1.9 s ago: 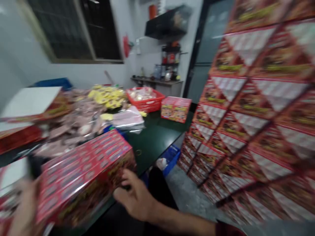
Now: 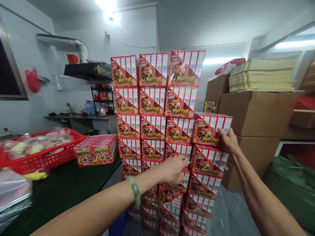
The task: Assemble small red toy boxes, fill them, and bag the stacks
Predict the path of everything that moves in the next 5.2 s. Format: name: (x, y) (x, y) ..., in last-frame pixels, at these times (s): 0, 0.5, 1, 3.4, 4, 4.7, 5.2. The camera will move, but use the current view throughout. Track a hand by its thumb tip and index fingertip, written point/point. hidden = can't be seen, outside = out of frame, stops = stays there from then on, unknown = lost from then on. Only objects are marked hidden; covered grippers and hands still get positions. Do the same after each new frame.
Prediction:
left hand: (186, 181)/(193, 167) outside/(92, 217) (67, 159)/(68, 159) unknown
right hand: (219, 129)/(220, 127) (195, 153)/(204, 145) (104, 158)/(119, 151) outside outside outside outside

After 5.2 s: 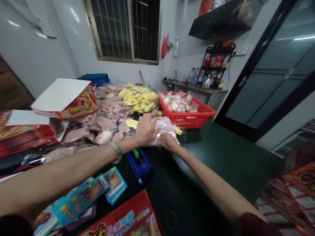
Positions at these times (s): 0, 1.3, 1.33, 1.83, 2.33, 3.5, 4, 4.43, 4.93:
clear plastic bag: (161, 130) (160, 131) (161, 131) (162, 131) (159, 129) (161, 157) (165, 160) (166, 153) (174, 139)
left hand: (158, 129)/(156, 123) (161, 140)/(162, 131) (161, 141)/(162, 132) (161, 126)/(155, 127) (159, 118)/(147, 123) (150, 118)/(146, 120) (167, 153)/(171, 145) (169, 144)/(166, 142) (181, 143)/(176, 141)
right hand: (159, 142)/(157, 142) (172, 133)/(171, 134) (172, 132)/(172, 132) (176, 136)/(175, 131) (177, 128)/(174, 127) (185, 176)/(185, 180) (188, 180)/(182, 183) (191, 169)/(193, 177) (188, 137)/(183, 136)

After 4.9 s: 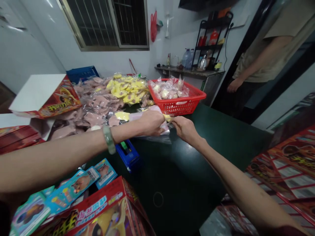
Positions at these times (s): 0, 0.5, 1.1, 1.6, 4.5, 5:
clear plastic bag: (162, 128) (156, 132) (148, 136) (151, 143) hidden hidden
left hand: (164, 130)/(159, 129) (160, 135)/(151, 132) (149, 137)/(147, 136) (152, 140)/(148, 141) unknown
right hand: (173, 123)/(169, 124) (158, 132)/(154, 143) (154, 140)/(157, 139) (152, 143)/(151, 145) unknown

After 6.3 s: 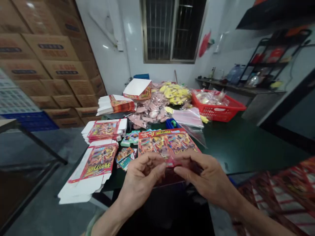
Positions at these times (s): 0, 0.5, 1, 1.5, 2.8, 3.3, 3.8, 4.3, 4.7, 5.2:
clear plastic bag: (170, 167) (148, 155) (147, 161) (148, 160) (155, 162) (155, 162) (155, 156) (153, 156) (153, 162) (156, 163)
left hand: (167, 166)/(164, 166) (128, 151)/(129, 155) (144, 156)/(146, 165) (146, 152)/(148, 163) (153, 156)/(159, 164) (151, 150)/(155, 152) (152, 145)/(151, 143) (149, 144)/(150, 145) (152, 150)/(158, 151) (154, 149)/(160, 153)
right hand: (177, 168)/(175, 167) (164, 158)/(153, 159) (161, 156)/(151, 159) (161, 158)/(153, 158) (155, 153)/(156, 156) (159, 150)/(156, 148) (158, 138)/(161, 147) (154, 141)/(156, 139) (155, 145)/(155, 152) (158, 147)/(157, 152)

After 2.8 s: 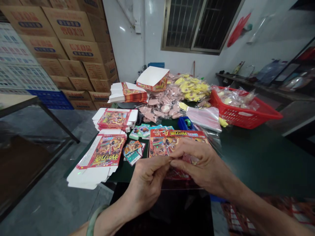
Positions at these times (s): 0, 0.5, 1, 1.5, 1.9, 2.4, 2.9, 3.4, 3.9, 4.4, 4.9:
clear plastic bag: (171, 172) (171, 171) (172, 165) (170, 165) (169, 173) (171, 172) (175, 166) (170, 167) (170, 173) stops
left hand: (169, 164)/(176, 174) (168, 155)/(171, 157) (171, 151)/(167, 147) (166, 149)/(167, 149) (170, 157)/(177, 159) (172, 156)/(178, 161) (168, 154)/(172, 155) (162, 152)/(156, 143) (165, 162)/(168, 165) (168, 160)/(175, 158) (170, 158)/(177, 159)
right hand: (172, 160)/(174, 166) (177, 157)/(173, 154) (178, 143)/(180, 154) (175, 148)/(177, 145) (175, 152)/(172, 158) (177, 154)/(172, 158) (180, 147)/(177, 145) (179, 150)/(179, 158) (181, 168)/(173, 168) (174, 155)/(170, 156) (174, 157)/(178, 164)

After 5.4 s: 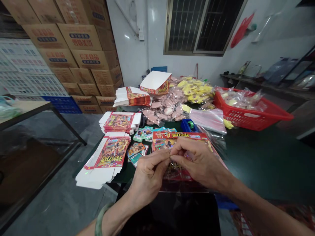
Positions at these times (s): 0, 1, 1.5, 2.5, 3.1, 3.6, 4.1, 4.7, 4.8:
left hand: (171, 160)/(179, 159) (171, 161)/(179, 158) (171, 163)/(180, 164) (170, 159)/(179, 157) (170, 158)/(173, 167) (172, 160)/(178, 164) (172, 160)/(177, 165) (173, 161)/(177, 171) (173, 161)/(177, 171)
right hand: (174, 155)/(174, 161) (176, 155)/(177, 163) (175, 156)/(174, 162) (174, 157)/(170, 157) (174, 153)/(171, 158) (177, 152)/(174, 157) (179, 150)/(175, 153) (175, 156)/(174, 161) (176, 154)/(174, 161)

